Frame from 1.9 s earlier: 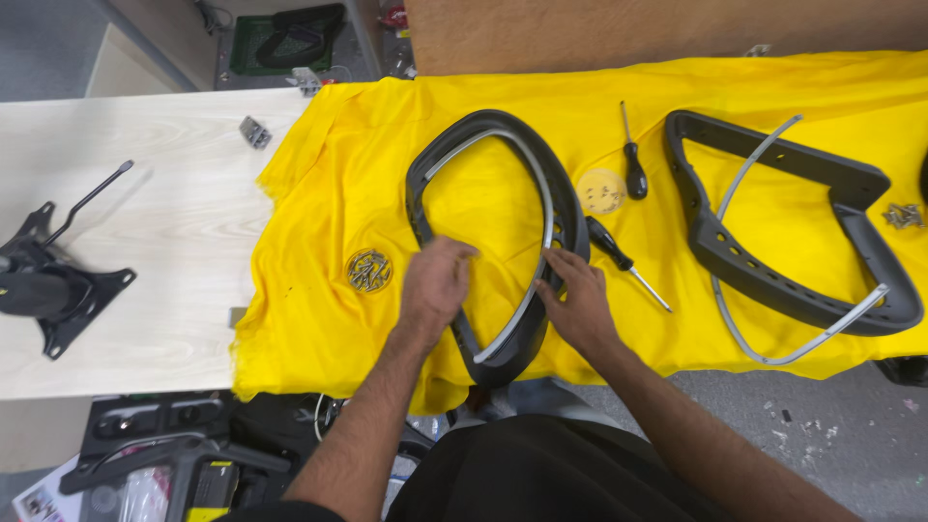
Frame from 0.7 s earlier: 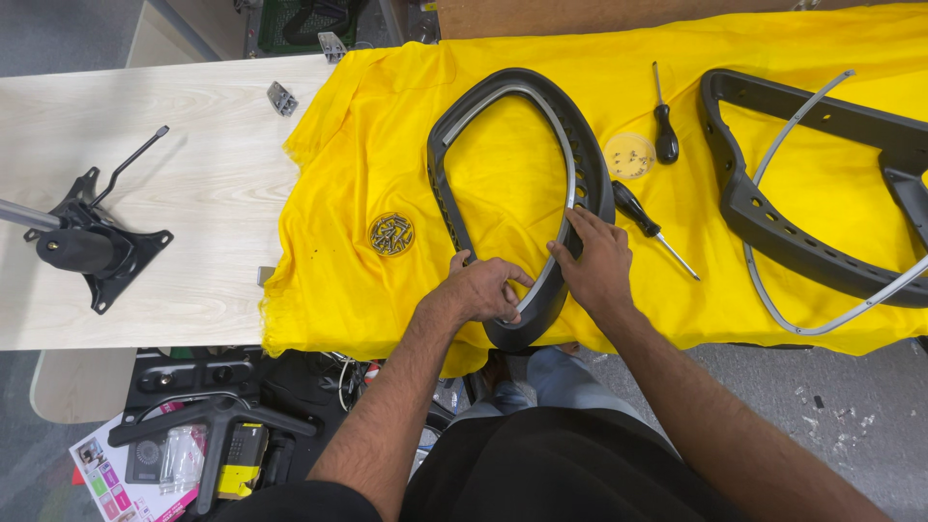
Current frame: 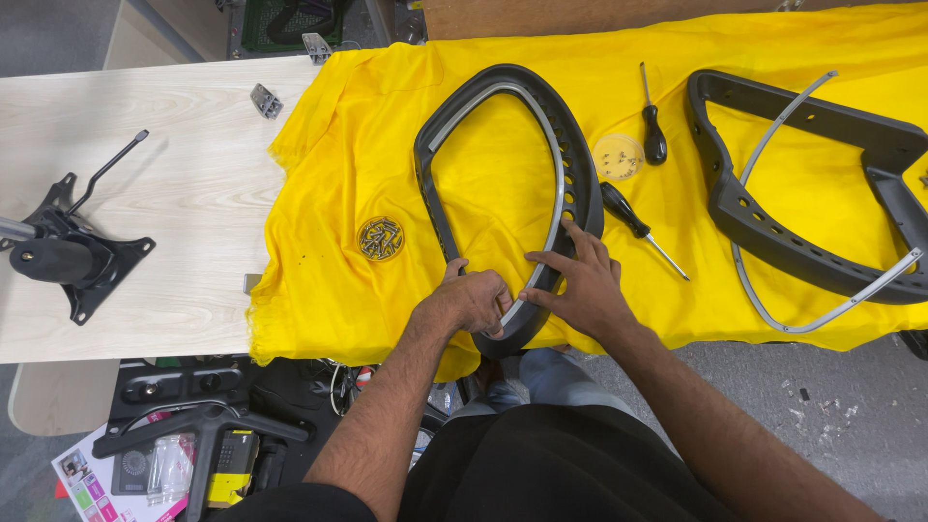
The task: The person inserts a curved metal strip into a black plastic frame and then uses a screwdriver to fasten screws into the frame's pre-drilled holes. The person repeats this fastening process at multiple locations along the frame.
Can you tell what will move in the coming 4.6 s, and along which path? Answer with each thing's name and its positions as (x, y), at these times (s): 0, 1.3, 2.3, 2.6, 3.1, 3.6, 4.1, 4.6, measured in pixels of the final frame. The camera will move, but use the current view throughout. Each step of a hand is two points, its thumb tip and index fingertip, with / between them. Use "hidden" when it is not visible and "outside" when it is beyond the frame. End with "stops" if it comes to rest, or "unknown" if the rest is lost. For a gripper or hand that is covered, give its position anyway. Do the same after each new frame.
black plastic armrest frame: (583, 180) (582, 169) (576, 152) (573, 152) (586, 181) (597, 198) (590, 233) (591, 223)
curved silver metal strip: (560, 186) (559, 175) (556, 157) (555, 157) (568, 181) (580, 196) (576, 211) (576, 199)
left hand: (494, 343)/(504, 322) (486, 339)/(498, 333) (489, 346)/(498, 337) (502, 338)/(506, 317) (561, 253)/(553, 268) (561, 274)/(551, 284) (563, 275)/(552, 284) (575, 228)/(572, 238)
right hand: (525, 304)/(534, 263) (555, 239)/(588, 222) (556, 194)/(561, 197) (555, 197)/(557, 200) (561, 225)/(560, 232) (570, 226)/(569, 241) (572, 186)/(572, 196) (576, 155)/(570, 178)

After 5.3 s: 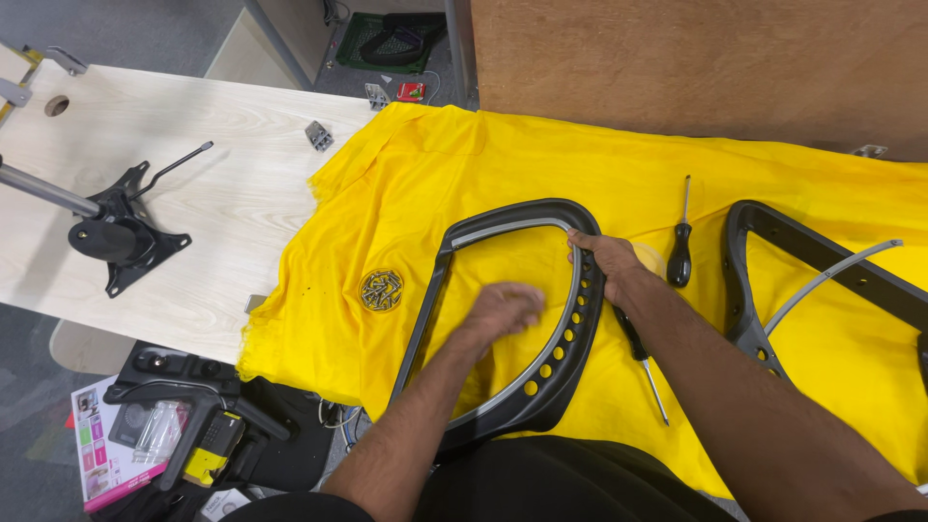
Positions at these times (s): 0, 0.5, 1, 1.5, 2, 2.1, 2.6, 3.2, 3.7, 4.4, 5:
black plastic armrest frame: (583, 319) (589, 315) (577, 343) (566, 361) (566, 357) (566, 355) (567, 354) (570, 350) (573, 339) (563, 352) (562, 353)
curved silver metal strip: (570, 304) (575, 298) (567, 315) (557, 333) (557, 328) (557, 327) (558, 319) (562, 314) (564, 308) (555, 323) (558, 307)
left hand: (538, 302)/(536, 298) (465, 235)/(472, 240) (465, 235)/(477, 243) (463, 236)/(473, 244) (465, 232)/(473, 239) (465, 232)/(475, 239) (469, 232)/(475, 235) (471, 229)/(477, 234) (470, 229)/(476, 245) (460, 236)/(470, 228) (452, 258)/(468, 229)
right hand: (569, 233)/(571, 244) (575, 232)/(576, 244) (548, 224)/(571, 219) (523, 222)/(513, 230) (522, 222)/(511, 226) (509, 219)/(506, 226) (559, 218)/(532, 224) (574, 228)/(541, 223) (554, 226)/(537, 230) (570, 282)/(571, 255) (547, 330)/(574, 261)

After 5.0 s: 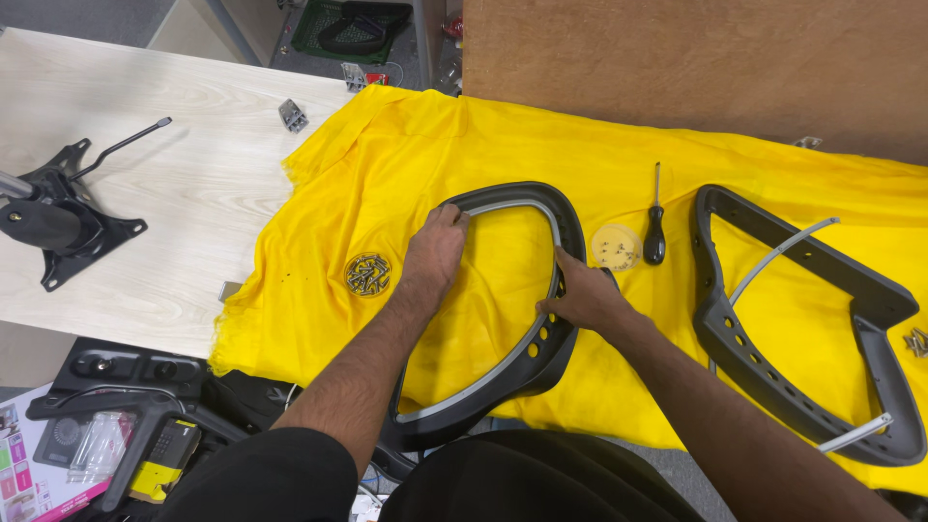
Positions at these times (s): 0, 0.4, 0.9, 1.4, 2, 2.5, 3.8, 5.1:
black plastic armrest frame: (557, 334) (551, 352) (557, 334) (560, 317) (591, 299) (607, 240) (595, 260) (589, 260)
curved silver metal strip: (551, 290) (549, 305) (550, 302) (550, 279) (581, 261) (592, 224) (578, 241) (573, 238)
left hand: (446, 246)/(461, 217) (451, 271)/(459, 238) (521, 310)/(518, 303) (552, 291)/(541, 308) (582, 279)/(575, 289) (525, 313)/(519, 315) (472, 357)/(472, 354) (459, 370)/(464, 362)
right hand: (541, 312)/(563, 247) (533, 344)/(562, 264) (535, 337)/(583, 280) (545, 342)/(533, 351) (583, 321)/(574, 321) (592, 264)/(587, 268) (504, 334)/(556, 319) (496, 344)/(546, 344)

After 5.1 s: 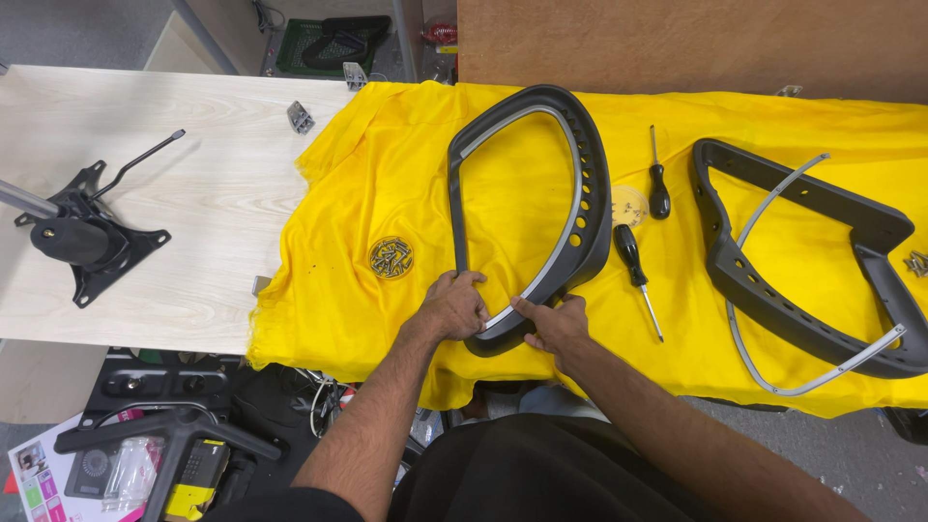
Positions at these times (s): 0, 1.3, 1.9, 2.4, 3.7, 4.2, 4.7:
black plastic armrest frame: (594, 215) (599, 185) (595, 195) (595, 191) (647, 143) (571, 122) (439, 134)
curved silver metal strip: (577, 196) (574, 184) (571, 196) (572, 198) (617, 142) (534, 96) hidden
left hand: (481, 333)/(486, 326) (489, 326)/(500, 304) (465, 137)/(476, 159) (469, 151)/(472, 165) (567, 289)/(569, 201) (565, 214)/(522, 125) (419, 226)/(423, 251)
right hand: (516, 302)/(561, 301) (565, 223)/(569, 228) (569, 221)/(574, 227) (569, 221)/(573, 229) (598, 176)/(607, 181) (636, 141)/(595, 157) (584, 173)/(563, 202)

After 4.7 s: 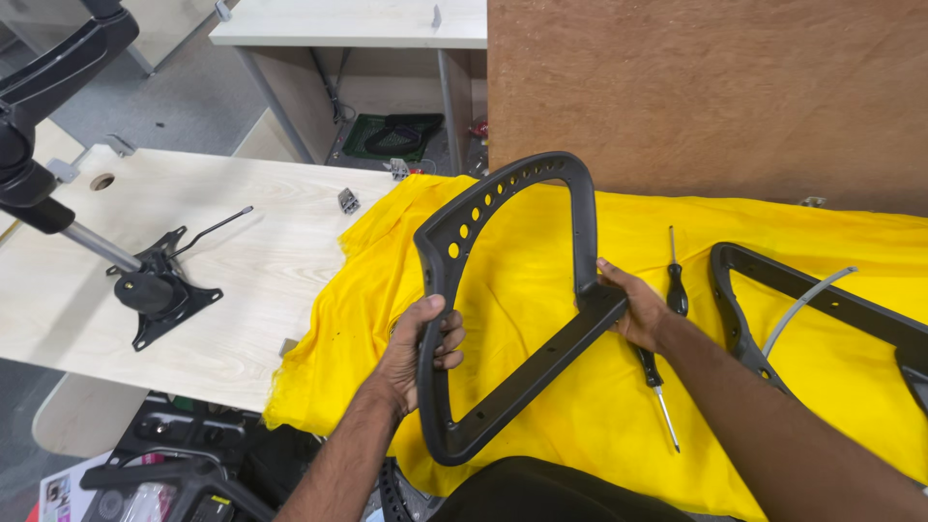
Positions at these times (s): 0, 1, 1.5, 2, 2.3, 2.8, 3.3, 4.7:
black plastic armrest frame: (461, 220) (465, 286) stops
large black-handled screwdriver: (654, 380) (654, 380) (654, 380) (654, 380) (654, 380) (654, 380) (653, 349) (690, 334)
left hand: (435, 299)/(438, 320) (440, 345)/(430, 354) (444, 353)/(427, 351) (446, 354)/(423, 355) (448, 353)/(423, 346) (452, 355)/(423, 340) (499, 342)/(497, 315) (653, 302)/(652, 299)
right hand: (602, 260)/(582, 284) (590, 303)/(586, 310) (578, 309)/(586, 319) (579, 316)/(612, 310) (579, 319)/(612, 316) (582, 314)/(605, 321) (634, 341)/(658, 324) (655, 345)/(677, 335)

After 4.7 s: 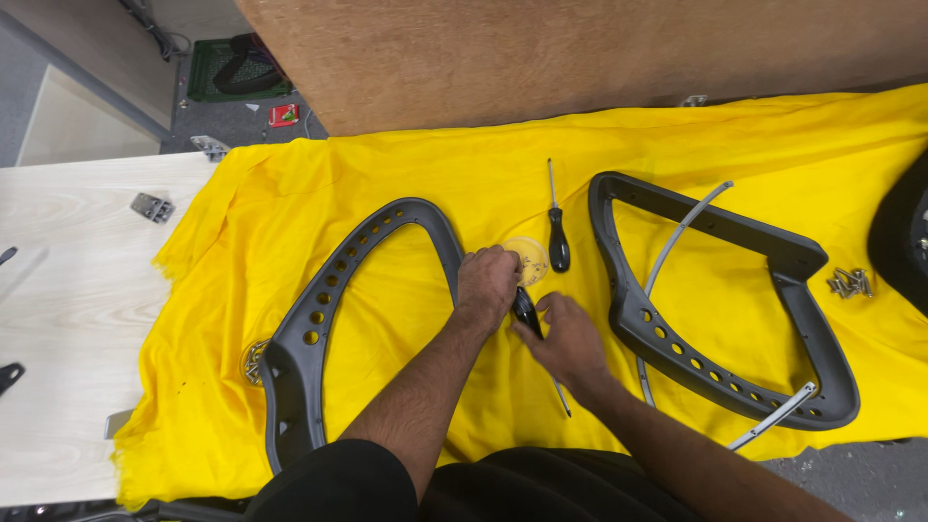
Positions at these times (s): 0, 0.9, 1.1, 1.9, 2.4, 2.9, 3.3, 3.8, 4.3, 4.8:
large black-handled screwdriver: (535, 334) (563, 326) (561, 315) (502, 314) (498, 302) (504, 287) (505, 288) (504, 289) (503, 288) (491, 283)
small screw: hidden hidden hidden (396, 331) (429, 286) (429, 276) (434, 275) (428, 278) (433, 277) (436, 276)
left hand: (517, 277)/(515, 273) (520, 264)/(514, 258) (515, 273)/(506, 272) (408, 328)/(408, 329) (429, 286)/(424, 285) (428, 278)/(428, 275) (435, 276)/(429, 275) (428, 271)/(430, 274) (433, 273)/(427, 270) (437, 273)/(435, 276)
right hand: (519, 330)/(542, 312) (548, 312)/(560, 284) (553, 305)/(556, 268) (466, 307)/(478, 297) (461, 303)/(478, 292) (472, 287)/(486, 279) (472, 288)/(487, 281) (472, 290)/(486, 282) (470, 289)/(485, 283) (458, 279)/(471, 259)

